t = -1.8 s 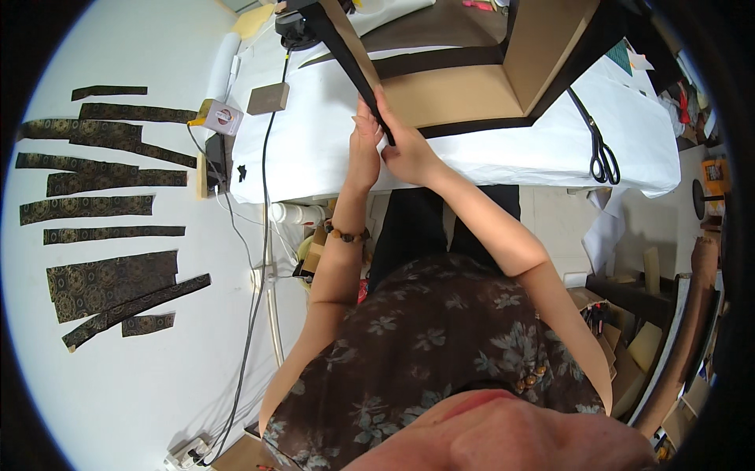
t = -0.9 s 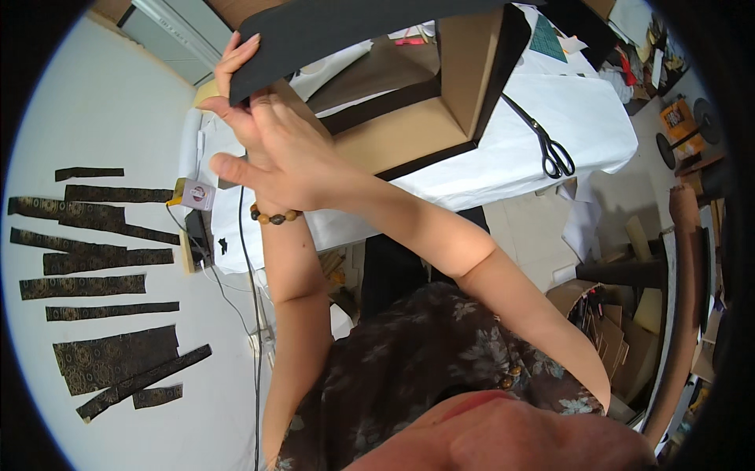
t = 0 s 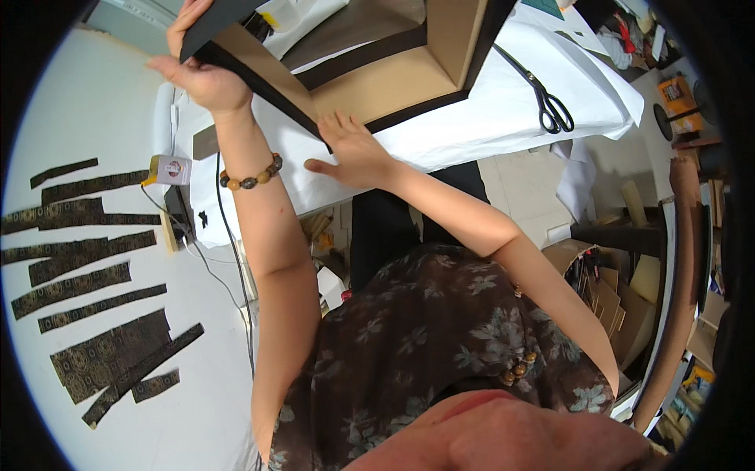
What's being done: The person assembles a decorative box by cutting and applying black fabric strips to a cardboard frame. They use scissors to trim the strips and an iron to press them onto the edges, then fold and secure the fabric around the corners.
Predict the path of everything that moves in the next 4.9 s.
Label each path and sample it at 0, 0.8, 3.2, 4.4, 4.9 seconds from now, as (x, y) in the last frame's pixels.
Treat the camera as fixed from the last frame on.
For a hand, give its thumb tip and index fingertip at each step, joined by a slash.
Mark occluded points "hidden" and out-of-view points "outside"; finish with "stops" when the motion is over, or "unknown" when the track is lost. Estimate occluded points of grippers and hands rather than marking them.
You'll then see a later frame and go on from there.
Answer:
cardboard box frame with black fabric: (360, 53) (357, 60) (396, 110) (454, 104) (446, 100)
black and bronze cordless iron: hidden hidden (613, 307) (470, 188) (475, 175)
left hand: (143, 84)/(208, 1) (316, 110)/(290, 89) unknown
right hand: (307, 170)/(326, 117) (473, 77)/(502, 59) (643, 314)/(661, 299) (508, 199)/(486, 199) (511, 183)/(489, 182)

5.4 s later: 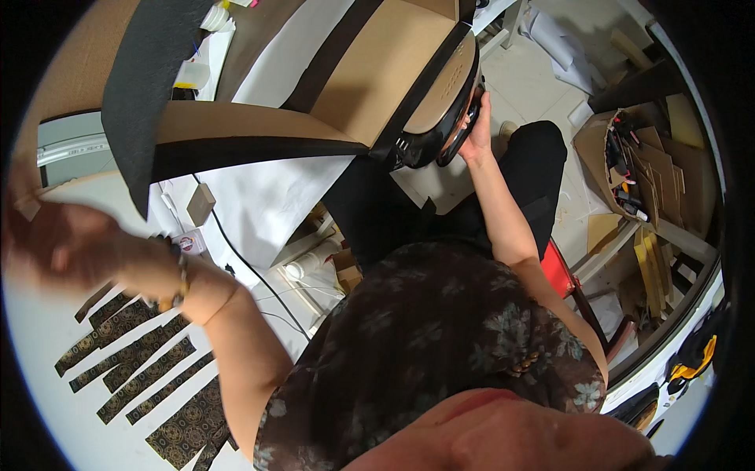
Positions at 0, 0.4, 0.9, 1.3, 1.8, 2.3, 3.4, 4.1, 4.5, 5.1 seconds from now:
cardboard box frame with black fabric: (289, 88) (300, 63) (285, 51) (282, 49) (294, 32) (287, 36) (264, 78) (268, 87) (273, 68) (271, 69)
black and bronze cordless iron: (442, 106) (436, 102) (447, 101) (446, 104) (452, 112) (449, 102) (447, 113) (451, 125) (461, 94) (463, 94)
left hand: (45, 208)/(29, 162) (217, 89)/(231, 69) (212, 115)/(232, 106) (367, 48)/(384, 11) (399, 66)/(427, 26) (403, 71)/(431, 31) (408, 78)/(426, 36) (421, 83)/(438, 34) (419, 90)/(431, 38) (416, 92)/(431, 41)
right hand: (487, 92)/(460, 96) (485, 87)/(458, 93) (490, 87)/(464, 94) (487, 86)/(465, 99) (491, 93)/(465, 103) (485, 87)/(462, 102) (481, 88)/(463, 104) (485, 98)/(466, 116) (492, 70)/(475, 88) (499, 74)/(485, 93)

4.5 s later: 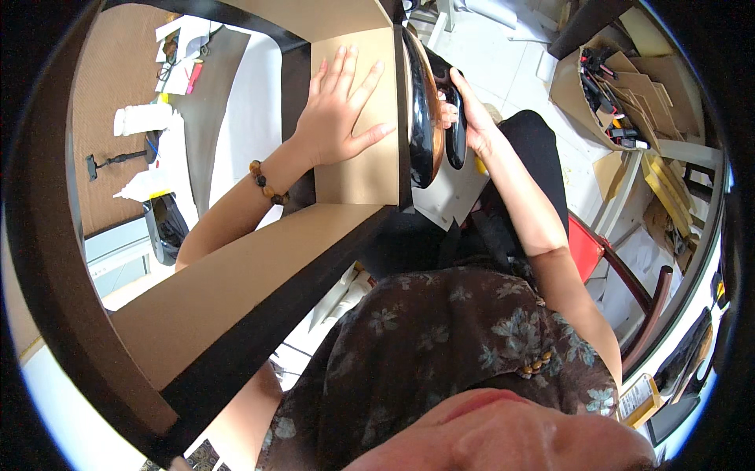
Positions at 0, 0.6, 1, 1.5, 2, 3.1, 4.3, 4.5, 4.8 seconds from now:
cardboard box frame with black fabric: (236, 165) (233, 163) (241, 145) (259, 105) (260, 183) (242, 174) (201, 169) (224, 123) (248, 100)
black and bronze cordless iron: (433, 108) (435, 110) (436, 115) (428, 109) (431, 148) (449, 142) (529, 109) (499, 119) (320, 127)
left hand: (391, 127)/(381, 66) (390, 130)/(382, 69) (387, 130)/(380, 67) (382, 132)/(376, 69) (379, 115)/(382, 65) (369, 106)/(379, 61) (322, 133)/(331, 78) (323, 130)/(328, 78) (295, 148)/(289, 114)
right hand: (453, 71)/(444, 97) (463, 73)/(456, 99) (466, 77)/(465, 102) (459, 73)/(460, 95) (465, 111)/(462, 140) (492, 113)/(491, 139) (524, 125)/(531, 40) (504, 145)/(485, 45) (291, 78)/(275, 34)

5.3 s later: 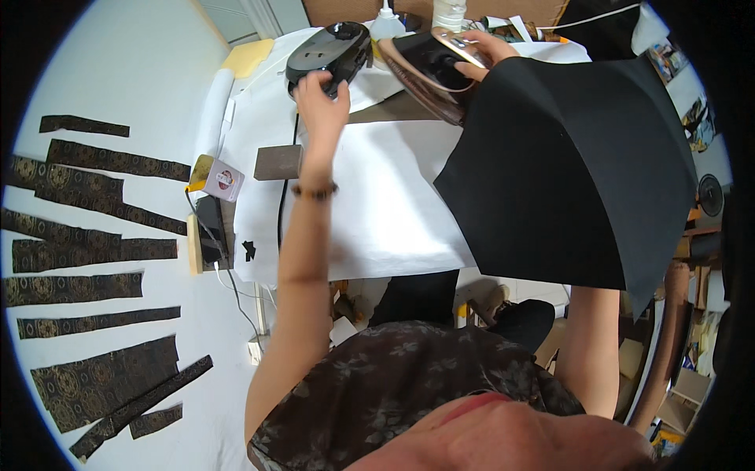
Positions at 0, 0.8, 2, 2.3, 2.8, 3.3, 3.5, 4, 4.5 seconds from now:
cardboard box frame with black fabric: (566, 171) (566, 171) (566, 171) (566, 171) (480, 162) (499, 183) (493, 184) stops
black and bronze cordless iron: (431, 71) (316, 36) (407, 92) stops
black iron charging base: (328, 57) (289, 105) (359, 101) stops
large black scissors: (583, 194) (583, 194) (583, 194) (583, 194) (583, 194) (583, 194) (583, 194) (583, 194) (571, 182)
left hand: (349, 85)/(336, 76) (269, 135)/(267, 111) (450, 265)/(458, 257) (527, 236)/(537, 214) (453, 222)/(472, 200) (508, 212)/(512, 201) (504, 211)/(509, 204) stops
right hand: (458, 68)/(454, 44) (356, 29)/outside (481, 126)/(477, 115) (567, 204)/(567, 198) (534, 200)/(539, 201) (526, 207)/(531, 204) (524, 203)/(529, 204) (525, 202)/(527, 198) (576, 190)/(578, 178)

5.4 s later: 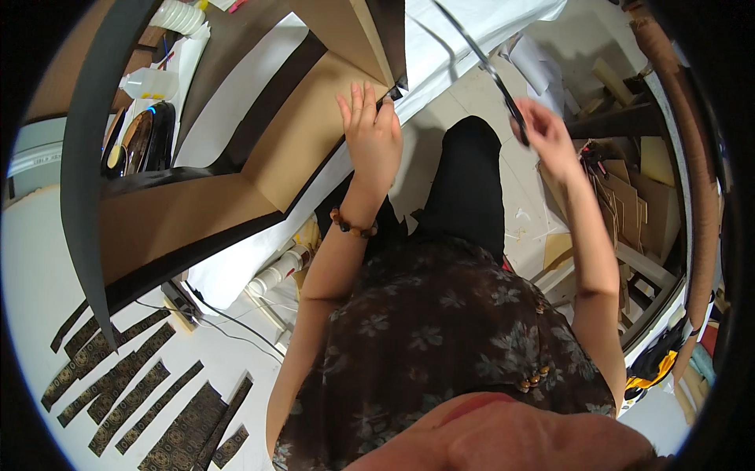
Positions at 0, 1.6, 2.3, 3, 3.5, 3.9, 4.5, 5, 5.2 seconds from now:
cardboard box frame with black fabric: (242, 135) (239, 143) (236, 145) (239, 135) (239, 138) (237, 139) (233, 142) (229, 153) (229, 191)
large black scissors: (491, 71) (442, 156) (442, 159) (448, 21) (410, 23) (423, 29) stops
left hand: (388, 110)/(387, 100) (392, 108)/(389, 103) (392, 107)/(387, 102) (384, 101)/(370, 80) (383, 95)/(365, 88) (378, 91)/(368, 93) (372, 87)/(364, 90) (301, 127)/(297, 118) (245, 264)/(268, 262)
right hand: (513, 121)/(506, 110) (468, 206)/(458, 201) (464, 208)/(455, 204) (444, 18)/(454, 14) (411, 17)/(417, 14) (443, 68)/(439, 61) (392, 112)/(388, 111) (396, 130)/(392, 130) (383, 138)/(382, 131)

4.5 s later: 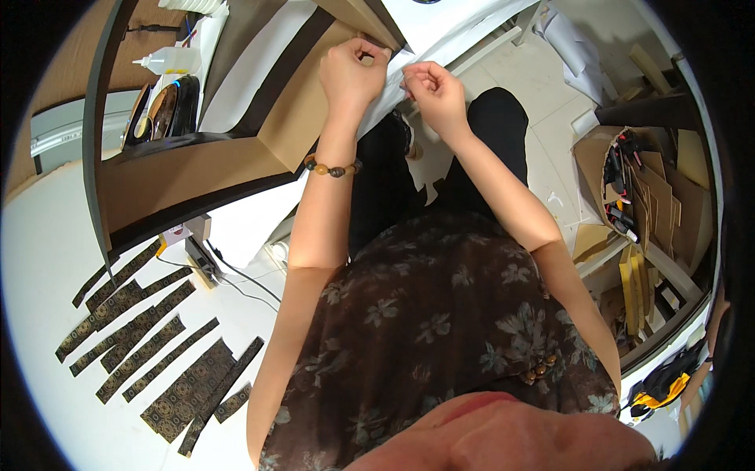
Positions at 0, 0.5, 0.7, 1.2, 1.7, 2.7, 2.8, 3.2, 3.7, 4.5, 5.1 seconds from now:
cardboard box frame with black fabric: (242, 106) (229, 114) (227, 147) (227, 147) (255, 131) (252, 131) (250, 134) (255, 132) (254, 134) (257, 132) (259, 127)
large black scissors: outside outside outside outside outside (595, 40) (560, 85) (402, 200) (391, 198) (393, 195) (397, 195)
left hand: (385, 52)/(377, 55) (305, 90)/(303, 82) (252, 219)/(276, 219) (304, 187)/(298, 186) (329, 174)/(321, 168) (323, 174)/(327, 172) (322, 176)/(326, 173) (325, 173)/(328, 170) stops
right hand: (407, 77)/(404, 76) (411, 95)/(407, 95) (393, 101)/(392, 94) (371, 59)/(365, 49) outside (589, 125)/(590, 102) (566, 177)/(569, 151) (430, 243)/(431, 229) (416, 237)/(413, 225) (417, 232)/(415, 221) (421, 233)/(418, 221)

